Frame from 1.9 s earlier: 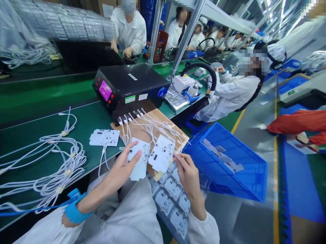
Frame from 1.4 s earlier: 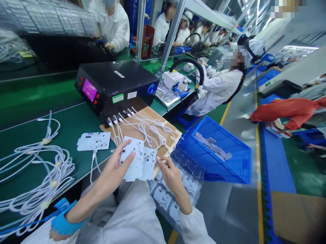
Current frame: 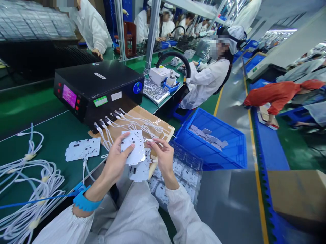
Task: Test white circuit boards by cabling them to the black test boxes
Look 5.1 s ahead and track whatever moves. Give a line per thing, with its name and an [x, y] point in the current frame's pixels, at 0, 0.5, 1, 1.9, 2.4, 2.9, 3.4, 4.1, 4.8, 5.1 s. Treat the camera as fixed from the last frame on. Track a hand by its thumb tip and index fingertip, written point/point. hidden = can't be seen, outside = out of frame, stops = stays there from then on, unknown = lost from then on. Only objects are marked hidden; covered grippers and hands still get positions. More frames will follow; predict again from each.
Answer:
white circuit board: [133, 147] [133, 149] [134, 148] [138, 147] [146, 148] [145, 145] [144, 147] [147, 148] stops
white test cable: [150, 139] [150, 141] [154, 140] [146, 130] [143, 128] [144, 126] [147, 128] [143, 125] stops
left hand: [137, 142]/[130, 133] [138, 145]/[125, 133] [141, 144]/[133, 134] [144, 144]/[141, 136] [151, 143]/[147, 136] [151, 144]/[149, 136] [149, 145]/[146, 137] [152, 144]/[150, 139] stops
right hand: [152, 141]/[153, 140] [150, 145]/[151, 144] [164, 139]/[168, 132] [149, 133]/[144, 130] [143, 132]/[143, 130] [152, 127]/[154, 128] [168, 136]/[171, 138] [143, 131]/[143, 129] [144, 134]/[148, 129] [144, 136]/[148, 129]

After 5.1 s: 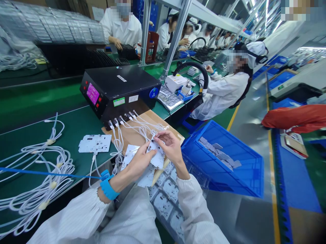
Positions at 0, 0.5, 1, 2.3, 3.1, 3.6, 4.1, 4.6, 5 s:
white circuit board: [156, 154] [155, 152] [156, 153] [159, 146] [169, 144] stops
left hand: [162, 152]/[161, 144] [162, 151]/[161, 143] [162, 153]/[162, 145] [163, 147]/[162, 143] [113, 122]/[110, 110] [111, 113]/[103, 98] [122, 172]/[129, 159] [76, 189]/[88, 177] [47, 192]/[69, 172]
right hand: [155, 140]/[159, 135] [155, 139]/[158, 135] [156, 139]/[158, 135] [165, 145]/[163, 133] [178, 149]/[173, 144] [179, 159]/[178, 147] unknown

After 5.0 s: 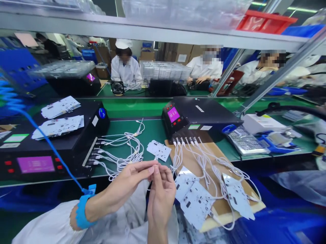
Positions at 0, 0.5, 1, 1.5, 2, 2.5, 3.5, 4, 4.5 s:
left hand: [155, 168]/[159, 162] [172, 180]/[175, 175] [167, 179]/[172, 177] [165, 179]/[169, 179] [169, 193]/[173, 187] [161, 207]/[167, 190] unknown
right hand: [156, 167]/[158, 167] [168, 179]/[168, 178] [163, 182]/[166, 179] [162, 184]/[165, 181] [165, 192]/[167, 190] [160, 206]/[168, 207] [122, 198]/[118, 197] unknown

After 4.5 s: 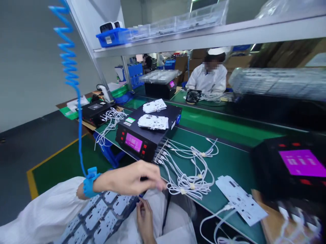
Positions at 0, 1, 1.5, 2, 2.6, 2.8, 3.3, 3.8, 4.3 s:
white circuit board: hidden hidden hidden [159, 117] [169, 108] [211, 106] [207, 141] [190, 132] [184, 131]
stack of white circuit boards: [153, 122] [153, 122] [159, 120] [154, 117] [165, 108] [206, 107] [205, 141] [191, 132] [182, 131]
white test cable: hidden hidden hidden hidden hidden hidden [206, 171] [206, 138] [208, 138]
left hand: [162, 183]/[171, 191] [161, 132]/[163, 113] [161, 133]/[163, 109] [154, 112]/[159, 107] [151, 117]/[149, 120] [172, 157]/[157, 153] [207, 143]/[206, 140] [191, 136]/[191, 128] [184, 135]/[181, 127]
right hand: [139, 203]/[135, 198] [141, 212]/[137, 209] [172, 123]/[173, 126] [161, 116]/[166, 117] [178, 105]/[183, 106] [225, 103]/[229, 104] [217, 133]/[219, 129] [204, 135]/[209, 134] [205, 137]/[201, 138]

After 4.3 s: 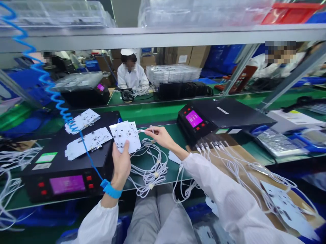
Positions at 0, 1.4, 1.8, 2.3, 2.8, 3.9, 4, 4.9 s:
white circuit board: [127, 136] [135, 136] [144, 136] [138, 127] [148, 126] [152, 126] [153, 127] [137, 131]
stack of white circuit boards: [125, 137] [129, 136] [130, 137] [128, 126] [135, 126] [138, 128] [140, 128] [125, 137]
white test cable: [148, 131] [149, 132] [149, 133] [144, 126] [155, 129] hidden hidden [155, 133]
left hand: [128, 139]/[123, 133] [134, 138]/[126, 132] [136, 138]/[128, 132] [135, 130]/[127, 126] [137, 134]/[134, 128] [141, 134]/[139, 128] [141, 135]/[141, 128] [129, 142]/[123, 134]
right hand: [145, 132]/[144, 133] [150, 132]/[148, 134] [150, 134]/[148, 136] [146, 125]/[145, 132] [141, 130]/[137, 130] [143, 130]/[140, 131] [143, 131]/[140, 131] [137, 125]/[136, 126]

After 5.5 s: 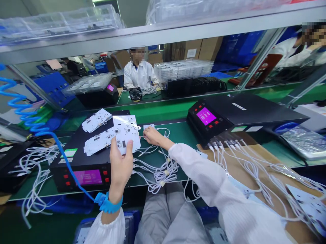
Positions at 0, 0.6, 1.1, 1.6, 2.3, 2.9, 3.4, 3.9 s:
stack of white circuit boards: [127, 134] [136, 135] [137, 137] [137, 138] [139, 137] [140, 134] [136, 134] [139, 135]
white test cable: [145, 138] [156, 132] [156, 130] [156, 133] [155, 132] [156, 129] [158, 129] [160, 129]
left hand: [131, 139]/[123, 130] [144, 136]/[135, 131] [142, 135]/[135, 131] [143, 136]/[136, 131] [145, 137]/[139, 131] [144, 133]/[141, 131] [141, 133]/[136, 130] [142, 135]/[138, 133]
right hand: [145, 137]/[144, 137] [156, 133]/[153, 132] [157, 130]/[156, 133] [158, 131]/[157, 136] [157, 131]/[155, 133] [154, 122]/[154, 122] unknown

